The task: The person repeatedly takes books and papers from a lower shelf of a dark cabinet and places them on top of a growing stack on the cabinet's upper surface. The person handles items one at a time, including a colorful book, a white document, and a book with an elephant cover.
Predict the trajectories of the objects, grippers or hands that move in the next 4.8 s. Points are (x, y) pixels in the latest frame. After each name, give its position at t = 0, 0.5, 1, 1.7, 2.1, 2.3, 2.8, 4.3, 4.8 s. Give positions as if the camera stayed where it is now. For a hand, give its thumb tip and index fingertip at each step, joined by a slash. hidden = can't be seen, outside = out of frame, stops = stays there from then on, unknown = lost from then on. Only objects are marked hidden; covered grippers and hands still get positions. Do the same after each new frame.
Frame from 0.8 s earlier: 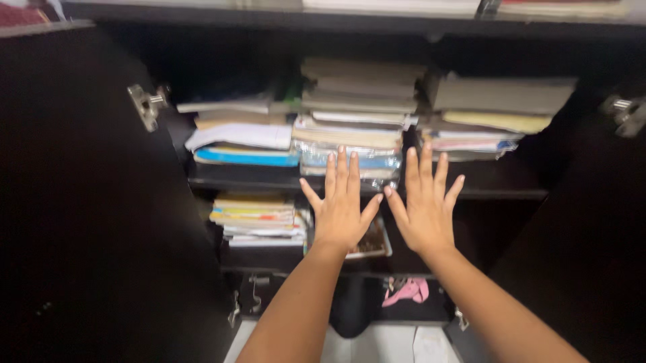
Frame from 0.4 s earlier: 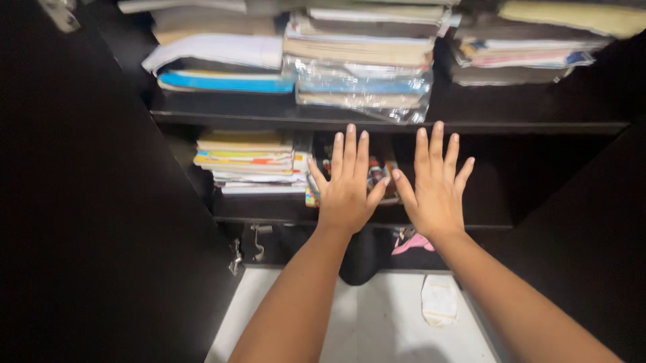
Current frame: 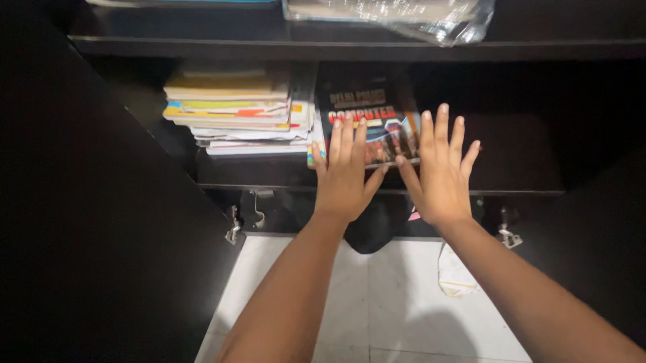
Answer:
bunch of books with Delhi Police Computer cover: (368, 116) (368, 116) (363, 121) (369, 124) (372, 124) (376, 125) (386, 125) (401, 147) (419, 177)
left hand: (385, 169)/(360, 121) (359, 139)/(332, 116) (352, 139)/(335, 124) (352, 139)/(339, 133) (362, 140)/(349, 140) (364, 141)/(349, 140) (362, 138)/(341, 126) (372, 148)/(360, 134) (369, 159)/(372, 152)
right hand: (399, 160)/(429, 113) (394, 149)/(417, 125) (398, 147)/(414, 135) (405, 147)/(420, 136) (416, 143)/(428, 129) (419, 140)/(432, 121) (431, 132)/(426, 126) (430, 160)/(435, 157) (456, 178)/(438, 181)

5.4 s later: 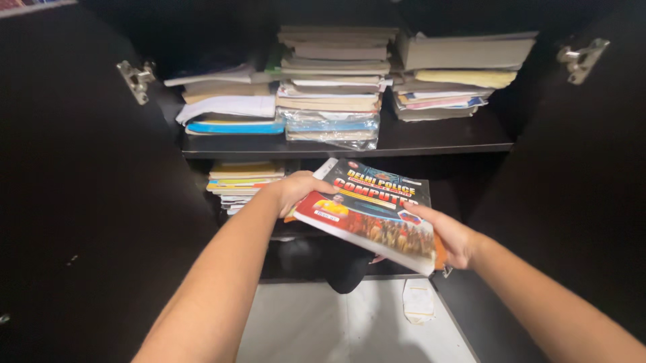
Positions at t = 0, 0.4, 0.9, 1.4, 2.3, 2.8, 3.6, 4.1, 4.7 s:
bunch of books with Delhi Police Computer cover: (369, 205) (390, 193) (437, 75) outside outside outside outside outside outside
left hand: (336, 191)/(338, 193) (343, 178)/(334, 182) (343, 43)/(321, 58) outside outside outside outside outside outside
right hand: (407, 205)/(390, 224) (439, 193)/(424, 200) (538, 60)/(504, 93) outside outside outside outside outside outside

